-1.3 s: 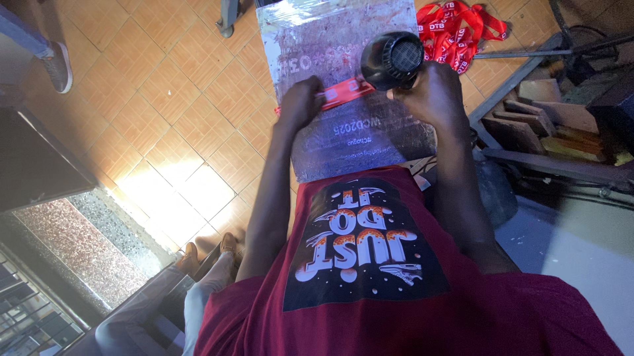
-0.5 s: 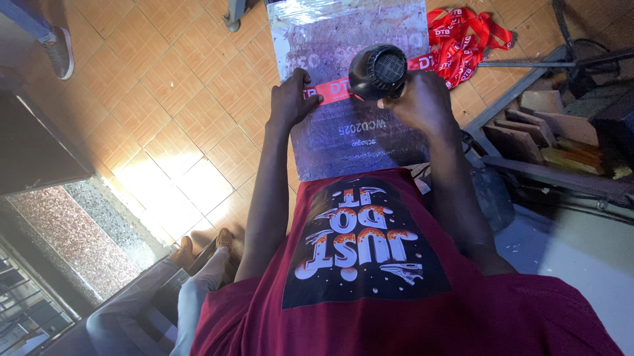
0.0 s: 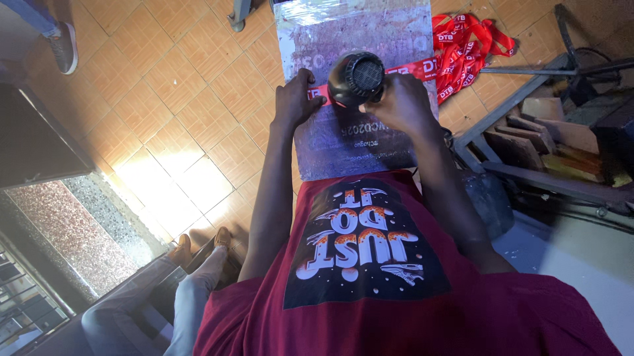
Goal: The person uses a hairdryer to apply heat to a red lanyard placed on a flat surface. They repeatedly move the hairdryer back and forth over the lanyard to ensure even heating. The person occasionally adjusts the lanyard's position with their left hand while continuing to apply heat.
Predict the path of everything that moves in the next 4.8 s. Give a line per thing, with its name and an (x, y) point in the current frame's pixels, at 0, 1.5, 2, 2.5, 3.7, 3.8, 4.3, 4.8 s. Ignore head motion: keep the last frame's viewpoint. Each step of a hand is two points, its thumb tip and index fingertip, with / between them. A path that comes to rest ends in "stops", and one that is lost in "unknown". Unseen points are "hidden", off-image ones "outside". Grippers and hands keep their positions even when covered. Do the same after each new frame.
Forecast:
black hairdryer: (358, 80) (386, 76) (380, 76) (390, 77) (387, 81) (376, 81) (392, 74) (367, 78)
long red printed lanyard: (322, 94) (341, 90) (335, 92) (343, 90) (338, 89) (335, 90) (345, 87) (330, 89)
right hand: (363, 107)/(377, 100) (388, 106)/(398, 96) (386, 104)/(398, 97) (391, 106)/(406, 100) (384, 112)/(397, 103) (375, 110)/(386, 103) (391, 103)/(408, 99) (370, 105)/(384, 101)

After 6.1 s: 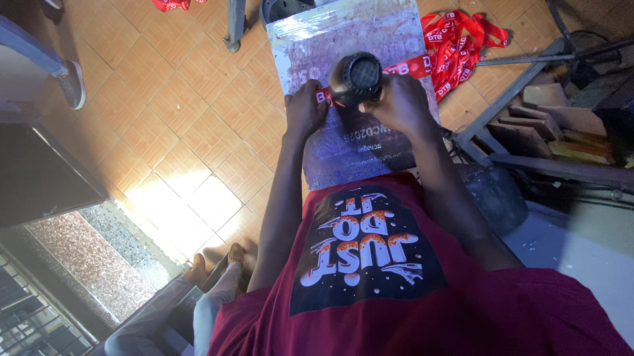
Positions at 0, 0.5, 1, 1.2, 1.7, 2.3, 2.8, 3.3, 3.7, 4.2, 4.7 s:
black hairdryer: (357, 80) (408, 66) (399, 68) (414, 61) (417, 59) (400, 63) (377, 75) (400, 70) (377, 77) (398, 71) (370, 88)
long red printed lanyard: (324, 95) (350, 90) (349, 91) (345, 91) (346, 93) (351, 88) (338, 95) (350, 91) (338, 95) (351, 90) (333, 95)
left hand: (329, 102)/(321, 90) (330, 100)/(321, 88) (328, 99)/(321, 90) (331, 96)/(320, 89) (313, 102)/(307, 101) (329, 95)/(320, 90) (331, 97)/(321, 89) (335, 107)/(321, 91) stops
right hand: (363, 106)/(375, 97) (396, 107)/(413, 97) (395, 99)/(409, 76) (395, 102)/(406, 82) (415, 97)/(421, 102) (402, 93)/(416, 85) (385, 102)/(399, 98) (401, 98)/(415, 95) (382, 103)/(397, 101) (405, 97)/(416, 93) (381, 111)/(393, 106)

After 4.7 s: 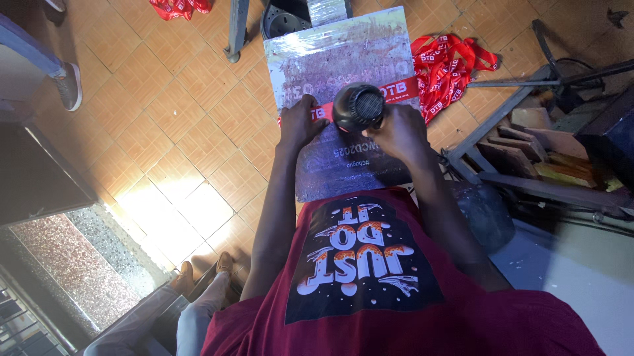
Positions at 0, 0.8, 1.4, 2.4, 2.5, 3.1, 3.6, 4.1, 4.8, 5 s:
black hairdryer: (359, 108) (394, 96) (381, 112) (382, 107) (379, 109) (361, 117) (374, 103) (344, 112) (358, 103) (348, 105)
long red printed lanyard: (325, 112) (350, 127) (334, 125) (335, 117) (334, 116) (325, 119) (332, 118) (314, 120) (327, 117) (397, 98)
left hand: (328, 124)/(315, 107) (323, 132)/(326, 128) (310, 128)/(303, 125) (310, 118)/(306, 116) (310, 119)/(307, 117) (311, 127)/(305, 118) (313, 127)/(305, 119) (316, 130)/(304, 118) (326, 125)/(319, 110) (329, 123)/(318, 109)
right hand: (369, 131)/(380, 126) (393, 125)/(409, 121) (382, 134)/(400, 132) (388, 132)/(402, 129) (385, 134)/(399, 131) (374, 136)/(383, 133) (380, 129)/(392, 124) (353, 131)/(369, 126) (365, 129)/(378, 121) (355, 127)/(370, 121)

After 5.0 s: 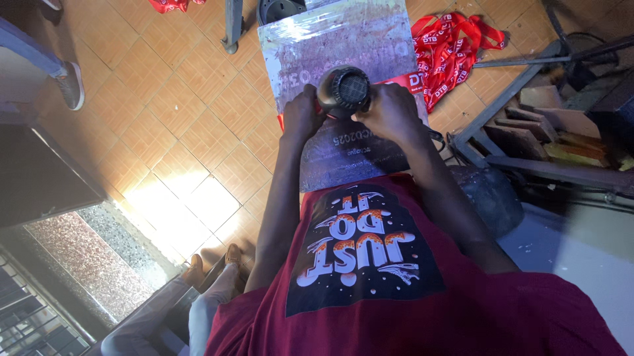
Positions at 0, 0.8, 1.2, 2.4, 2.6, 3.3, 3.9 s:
black hairdryer: (345, 92) (382, 79) (341, 84) (334, 98) (343, 99) (275, 103) (353, 87)
long red printed lanyard: (396, 82) (334, 100) (312, 105) (307, 107) (313, 107) (344, 79) (319, 106)
left hand: (327, 112)/(316, 97) (306, 107)/(303, 97) (315, 119)/(301, 97) (317, 126)/(302, 98) (318, 127)/(301, 97) (284, 139)/(265, 111) (322, 122)/(304, 97)
right hand: (354, 114)/(369, 107) (387, 107)/(401, 101) (351, 109)/(363, 103) (345, 119)/(358, 112) (352, 123)/(366, 115) (303, 125)/(309, 114) (360, 115)/(371, 104)

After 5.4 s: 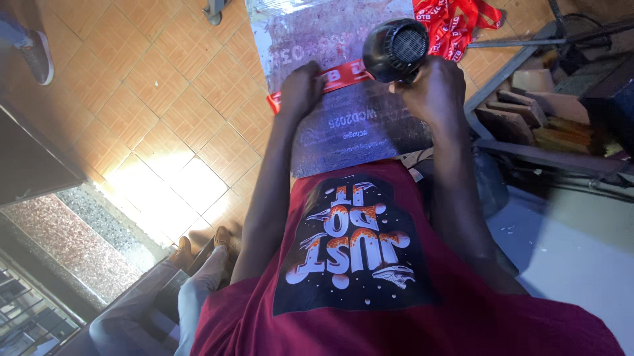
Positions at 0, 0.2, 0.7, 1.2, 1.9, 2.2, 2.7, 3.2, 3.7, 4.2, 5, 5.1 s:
black hairdryer: (395, 51) (382, 53) (350, 55) (378, 57) (393, 49) (399, 47) (376, 50) (352, 66) (386, 54) (379, 55) (376, 54) (370, 57)
long red printed lanyard: (344, 75) (328, 77) (315, 81) (329, 77) (333, 76) (334, 77) (329, 79) (313, 83) (343, 72) (323, 82) stops
left hand: (325, 78)/(317, 78) (292, 87)/(289, 86) (313, 96)/(301, 78) (316, 103)/(300, 78) (316, 102)/(299, 78) (317, 101)/(299, 79) (315, 103)/(298, 80) (318, 104)/(299, 79) (334, 73)/(327, 70) (284, 93)/(278, 88) (318, 104)/(298, 76) (318, 106)/(299, 76)
right hand: (394, 86)/(407, 80) (379, 87)/(394, 78) (355, 88)/(368, 80) (376, 91)/(390, 81) (383, 87)/(399, 71) (378, 91)/(394, 85) (372, 87)/(387, 78) (356, 99)/(364, 87) (382, 88)/(395, 79) (377, 89)/(390, 79) (376, 87)/(389, 80) (370, 91)/(385, 81)

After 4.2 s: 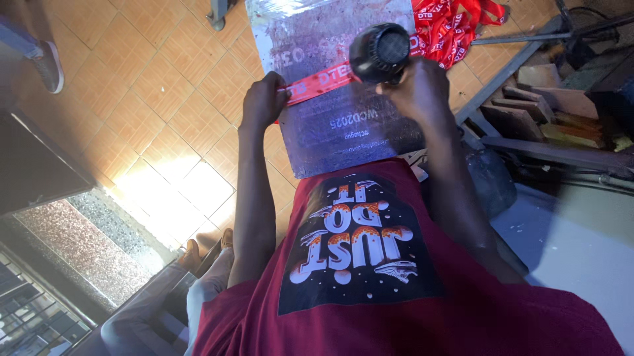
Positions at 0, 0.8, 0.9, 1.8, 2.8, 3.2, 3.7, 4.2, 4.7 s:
black hairdryer: (379, 54) (376, 52) (370, 56) (370, 59) (375, 49) (403, 43) (348, 65) (397, 48) (340, 64)
long red printed lanyard: (324, 82) (330, 79) (326, 80) (326, 80) (328, 80) (346, 76) (310, 86) (330, 80) (305, 86)
left hand: (286, 94)/(280, 89) (320, 104)/(300, 77) (320, 106)/(301, 77) (319, 107)/(300, 79) (315, 103)/(302, 80) (335, 81)/(326, 72) (305, 90)/(296, 80) (312, 99)/(297, 79) (313, 98)/(297, 79)
right hand: (378, 88)/(391, 78) (377, 86)/(390, 78) (371, 90)/(386, 80) (377, 90)/(384, 78) (379, 82)/(388, 67) (388, 84)/(406, 76) (352, 97)/(361, 83) (387, 88)/(395, 80) (341, 101)/(357, 84)

